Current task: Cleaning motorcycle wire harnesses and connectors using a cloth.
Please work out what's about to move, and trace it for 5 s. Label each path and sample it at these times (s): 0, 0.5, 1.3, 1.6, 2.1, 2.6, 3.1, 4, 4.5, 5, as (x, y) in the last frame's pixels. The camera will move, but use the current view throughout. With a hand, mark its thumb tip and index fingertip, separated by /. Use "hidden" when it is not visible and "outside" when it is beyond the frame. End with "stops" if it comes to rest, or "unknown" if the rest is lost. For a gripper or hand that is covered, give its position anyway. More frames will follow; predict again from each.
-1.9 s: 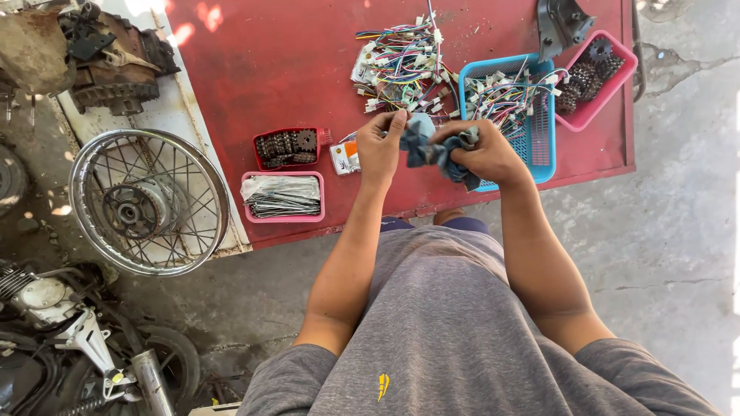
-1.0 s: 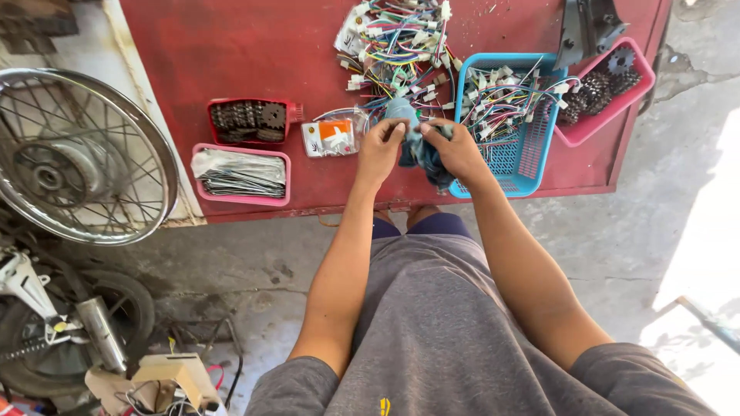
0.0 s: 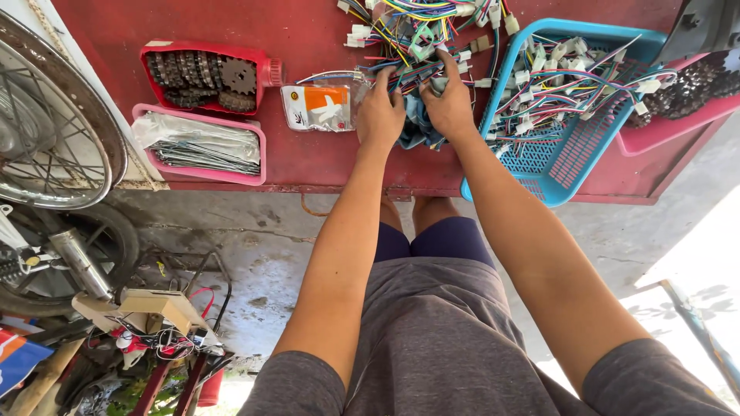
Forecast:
blue cleaning cloth: (416, 120) (424, 116) (521, 231) (601, 414) outside outside outside outside (649, 382) (730, 279)
multicolored wire harness with white connector: (416, 76) (425, 66) (625, 198) (614, 415) outside outside outside outside outside (657, 394)
left hand: (399, 91)/(391, 66) (399, 85)/(395, 83) (484, 214)/(472, 204) outside/(655, 392) outside outside outside outside outside outside
right hand: (421, 87)/(438, 50) (449, 83)/(438, 85) (549, 249)/(537, 213) outside/(586, 380) outside outside unknown

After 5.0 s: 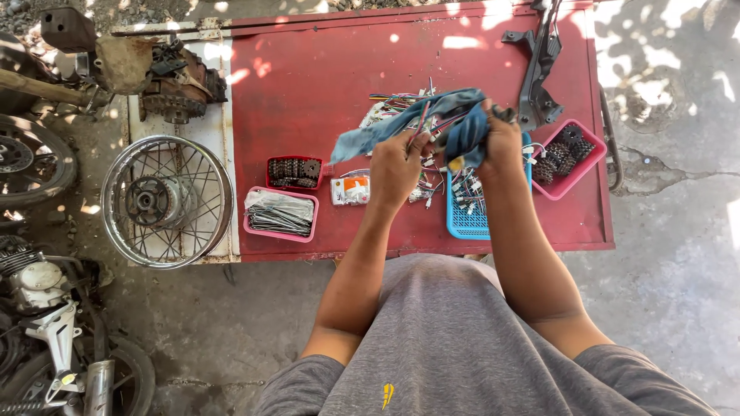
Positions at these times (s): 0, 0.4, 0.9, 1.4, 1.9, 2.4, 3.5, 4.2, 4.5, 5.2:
blue cleaning cloth: (453, 125) (435, 129) (445, 133) (456, 123) (497, 110) (456, 132) (447, 124) (461, 133) (449, 132) (499, 131)
multicolored wire harness with white connector: (430, 132) (423, 124) (436, 128) (444, 125) (460, 143) (446, 129) (451, 126) (439, 125) stops
left hand: (426, 131)/(422, 139) (423, 123)/(424, 136) (438, 129)/(435, 141) (440, 128)/(445, 133) (466, 145)/(461, 153) (448, 133)/(447, 140) (450, 135)/(449, 132) (447, 127)/(447, 134) (441, 135)/(447, 152) (452, 137)/(451, 140)
right hand: (486, 100)/(481, 104) (450, 118)/(436, 124) (460, 113)/(458, 119) (477, 113)/(464, 123) (539, 90)/(521, 93) (472, 120)/(463, 124) (464, 118)/(458, 121) (490, 113)/(469, 115) (465, 121)/(457, 123) (540, 92)/(501, 91)

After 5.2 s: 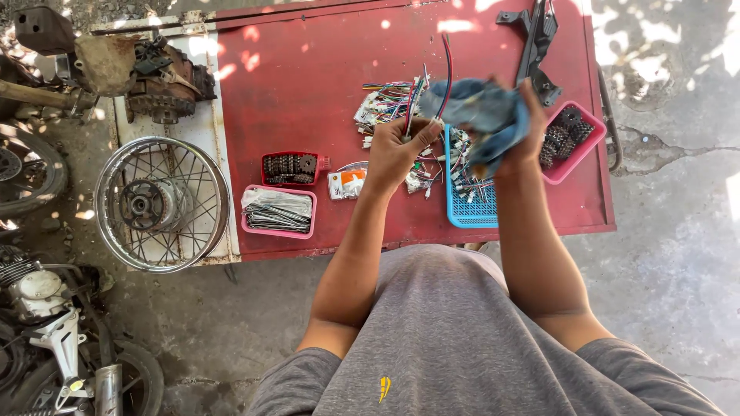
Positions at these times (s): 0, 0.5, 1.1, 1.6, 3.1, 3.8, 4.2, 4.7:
blue cleaning cloth: (488, 118) (458, 139) (446, 146) (444, 153) (461, 140) (483, 129) (462, 143) (488, 150)
multicolored wire harness with white connector: (425, 118) (429, 115) (424, 113) (437, 120) (439, 116) (438, 127) (438, 125) (479, 126)
left hand: (439, 127)/(440, 129) (440, 122)/(439, 124) (419, 128)/(419, 118) (426, 134)/(427, 118) (428, 121)/(431, 110) (424, 118)/(438, 129) (423, 113)/(439, 122) (448, 120)/(463, 127)
right hand: (528, 76)/(488, 77) (468, 98)/(454, 96) (432, 139)/(438, 103) (431, 131)/(441, 115) (479, 126)/(481, 96) (493, 108)/(534, 108) (473, 125)/(488, 84) (495, 124)/(507, 109)

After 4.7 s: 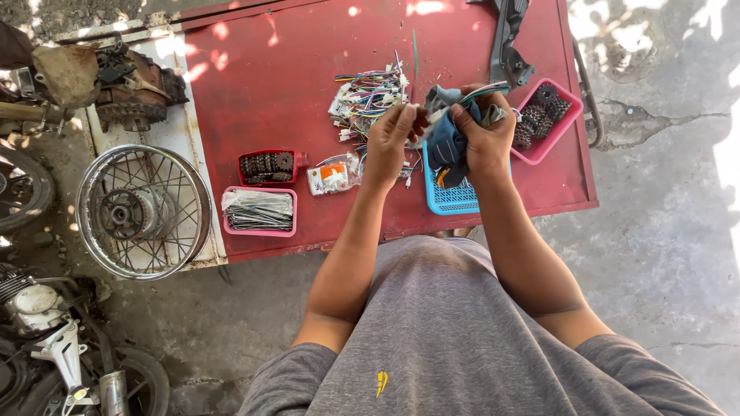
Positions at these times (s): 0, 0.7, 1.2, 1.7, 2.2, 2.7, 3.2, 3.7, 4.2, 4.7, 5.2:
blue cleaning cloth: (449, 136) (464, 147) (442, 151) (426, 138) (392, 153) (360, 150) (383, 138) (418, 107) (398, 126) (453, 87) (447, 91)
multicolored wire harness with white connector: (437, 112) (448, 112) (446, 112) (420, 109) (365, 122) (342, 116) (370, 111) (383, 103) (389, 96) (371, 95) (406, 113)
left hand: (406, 108)/(422, 114) (421, 130)/(414, 117) (402, 149)/(393, 142) (369, 147)/(363, 139) (359, 137)/(348, 113) (337, 128)/(328, 114) (363, 129)/(356, 109) (370, 110)/(372, 105) (373, 108)/(377, 106) (366, 106)/(376, 109) (392, 112)/(392, 131)
right hand: (452, 109)/(463, 93) (464, 118)/(468, 104) (444, 123)/(448, 107) (433, 104)/(417, 109) (389, 115)/(372, 125) (355, 125)/(359, 93) (387, 106)/(411, 90) (433, 79)/(430, 52) (394, 103)/(406, 56) (476, 47)/(485, 11) (467, 49)/(492, 23)

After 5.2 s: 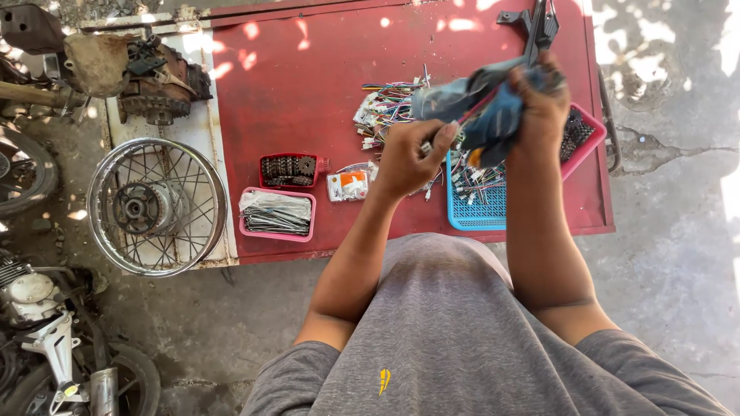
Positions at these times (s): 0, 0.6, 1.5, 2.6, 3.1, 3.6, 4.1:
blue cleaning cloth: (491, 111) (455, 135) (525, 135) (518, 195) (503, 145) (527, 114) (554, 134)
multicolored wire harness with white connector: (453, 129) (448, 112) (445, 128) (483, 142) (511, 140) (497, 145) (487, 143)
left hand: (445, 128)/(441, 146) (444, 110)/(439, 121) (449, 128)/(438, 147) (472, 104)/(477, 122) (510, 141)/(514, 132) (494, 151)/(496, 142) (486, 144)/(487, 135)
right hand: (516, 73)/(540, 51) (462, 94)/(475, 79) (520, 120)/(521, 102) (498, 166)/(501, 160) (538, 159)/(539, 152) (534, 158)/(550, 148) (585, 145)/(593, 120)

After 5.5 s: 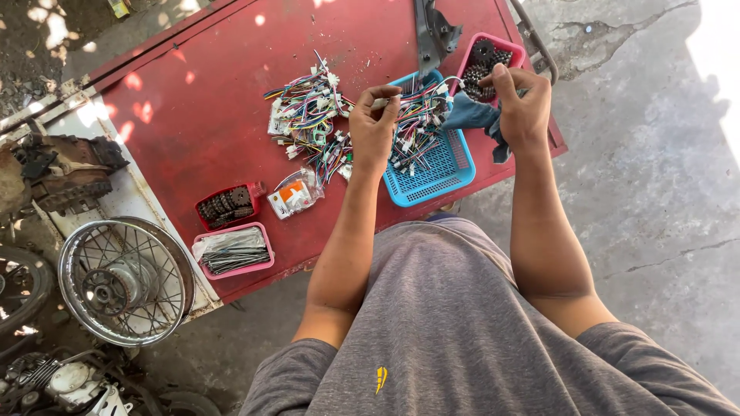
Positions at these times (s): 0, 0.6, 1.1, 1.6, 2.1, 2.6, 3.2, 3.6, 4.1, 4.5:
blue cleaning cloth: (476, 118) (468, 122) (334, 163) (341, 214) (355, 216) (357, 201) (338, 210) (341, 201) (345, 202) (343, 150)
multicolored wire harness with white connector: (395, 101) (401, 125) hidden hidden hidden hidden hidden hidden hidden hidden
small wire harness with white connector: hidden hidden hidden (348, 182) (348, 182) (349, 179) (327, 180) (304, 176) (320, 177) (298, 169)
left hand: (396, 97)/(396, 91) (392, 131)/(392, 123) (328, 158)/(333, 149) (323, 204)/(329, 205) (332, 199)/(335, 203) (344, 208)/(349, 211) (329, 188)/(331, 193) (293, 182)/(297, 185) (323, 177)/(330, 183) (295, 168)/(307, 163)
right hand: (500, 70)/(484, 85) (482, 79)/(473, 86) (330, 170)/(318, 130) (337, 201)/(344, 199) (352, 194)/(360, 186) (354, 187)/(364, 177) (330, 197)/(340, 191) (332, 186)/(341, 180) (330, 186)/(332, 176) (360, 112)/(360, 101)

